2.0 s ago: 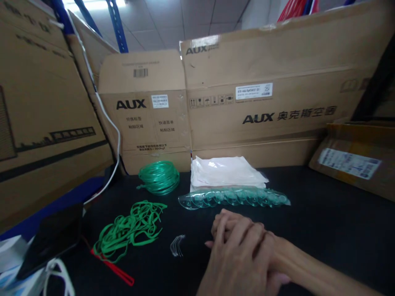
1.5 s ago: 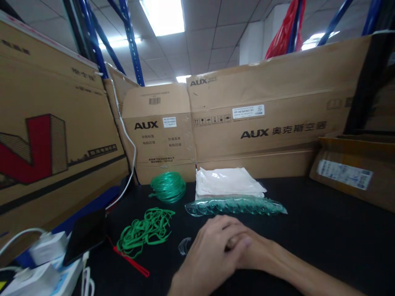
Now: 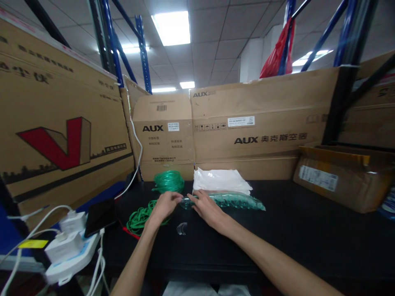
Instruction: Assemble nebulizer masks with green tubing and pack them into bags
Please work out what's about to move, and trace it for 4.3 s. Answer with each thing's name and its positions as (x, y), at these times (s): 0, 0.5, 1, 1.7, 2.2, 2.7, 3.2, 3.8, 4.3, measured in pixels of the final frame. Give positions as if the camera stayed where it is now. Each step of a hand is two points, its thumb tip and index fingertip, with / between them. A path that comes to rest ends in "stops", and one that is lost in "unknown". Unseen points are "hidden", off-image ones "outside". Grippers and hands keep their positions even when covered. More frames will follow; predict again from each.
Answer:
row of nested clear green masks: (230, 201) (229, 201) (227, 202) (226, 200) (220, 202) (220, 201) (216, 200) (214, 201) (217, 199)
clear green nebulizer mask: (187, 202) (186, 202) (186, 202) (173, 193) (183, 199) (188, 204) (183, 207) (178, 204) (191, 201)
left hand: (183, 197)/(181, 196) (182, 198)/(180, 196) (185, 197)/(183, 197) (168, 188)/(170, 186) (178, 192)/(181, 189) (183, 195)/(186, 193) (178, 197)/(184, 195) (175, 193)/(179, 191) (186, 191)/(187, 190)
right hand: (189, 206)/(187, 197) (189, 206)/(187, 197) (189, 206)/(187, 197) (213, 204)/(206, 193) (255, 214)/(254, 202) (250, 202)/(252, 200) (248, 202)/(246, 198) (246, 205)/(244, 196) (243, 202)/(239, 195)

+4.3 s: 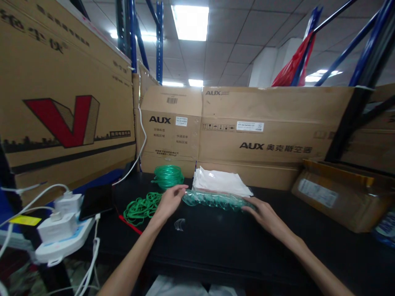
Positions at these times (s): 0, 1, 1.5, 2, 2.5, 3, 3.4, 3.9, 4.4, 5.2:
clear green nebulizer mask: (191, 198) (185, 199) (208, 211) (210, 212) (209, 215) (214, 216) (216, 217) (218, 223) (217, 225) (220, 220)
curved metal nose clip: hidden hidden hidden hidden (193, 233) (195, 231) (194, 232) (206, 221) (208, 221) (208, 214)
left hand: (187, 187)/(187, 187) (183, 188)/(184, 185) (190, 211)/(191, 207) (186, 220)/(187, 223) (196, 223)/(197, 227) (184, 220)/(183, 224) (190, 231)/(196, 228) (204, 220)/(205, 225) (208, 225)/(210, 218) (211, 212)/(208, 205)
right hand: (243, 206)/(239, 199) (235, 200)/(230, 193) (204, 214)/(201, 202) (205, 213)/(202, 201) (206, 218)/(202, 206) (211, 220)/(207, 208) (214, 222)/(210, 209) (213, 224)/(211, 218) (210, 225)/(208, 222) (214, 223)/(209, 215)

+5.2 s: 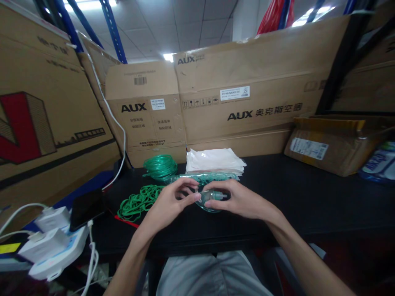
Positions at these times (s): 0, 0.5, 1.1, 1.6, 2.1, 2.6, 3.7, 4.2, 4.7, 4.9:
clear green nebulizer mask: (211, 200) (205, 178) (199, 185) (201, 191) (198, 190) (198, 192) (203, 196) (199, 192) (198, 198) (198, 200)
curved metal nose clip: (199, 196) (195, 170) (195, 187) (195, 191) (191, 193) (192, 193) hidden hidden hidden hidden
left hand: (201, 194)/(198, 188) (198, 172)/(201, 180) (193, 190)/(195, 197) (193, 193)/(194, 197) (192, 192)/(190, 195) (191, 196)/(190, 195) (196, 199)/(197, 203) (195, 204)/(197, 201) (190, 203)/(195, 203) (191, 202)/(195, 208)
right hand: (204, 204)/(200, 197) (200, 183)/(196, 174) (194, 193)/(197, 179) (198, 191)/(196, 185) (191, 186)/(191, 189) (194, 191)/(190, 193) (195, 193)/(194, 194) (194, 187)/(198, 195) (200, 187)/(200, 194) (201, 189)/(202, 197)

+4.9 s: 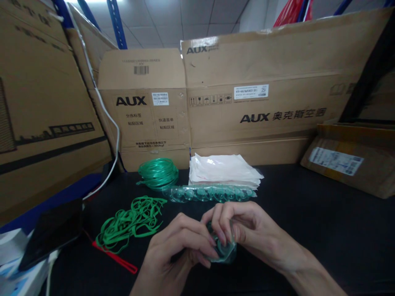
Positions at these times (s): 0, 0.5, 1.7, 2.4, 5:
clear green nebulizer mask: (222, 247) (223, 249) (222, 240) (218, 233) hidden
left hand: (207, 245)/(217, 259) (210, 255)/(218, 262) (213, 254)/(222, 268) (220, 246)/(222, 255) (258, 210)/(282, 206)
right hand: (232, 233)/(230, 243) (231, 238)/(228, 245) (229, 267)/(230, 240) (221, 248)/(210, 217) unknown

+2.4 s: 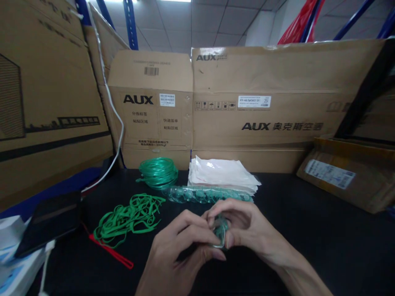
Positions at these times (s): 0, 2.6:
left hand: (220, 245)/(222, 252) (261, 209)/(283, 206)

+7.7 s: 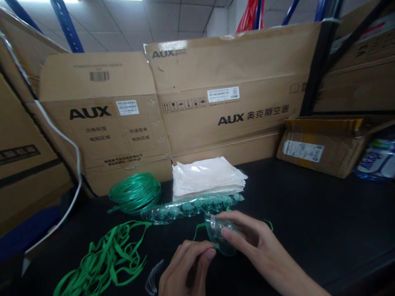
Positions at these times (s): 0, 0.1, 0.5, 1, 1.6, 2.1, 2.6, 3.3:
clear green nebulizer mask: (221, 233) (222, 237) (225, 234) (223, 238) (217, 242) (219, 257) (221, 264) (229, 271)
green elastic strap: hidden hidden hidden (206, 234) (213, 249) (224, 228) (231, 234) (240, 222)
right hand: (220, 228)/(213, 222) (221, 232)/(212, 226) (224, 233)/(215, 223) (221, 249)/(218, 229) (221, 250)/(219, 251) (229, 244)/(224, 259) (247, 237)/(244, 250) outside/(224, 239)

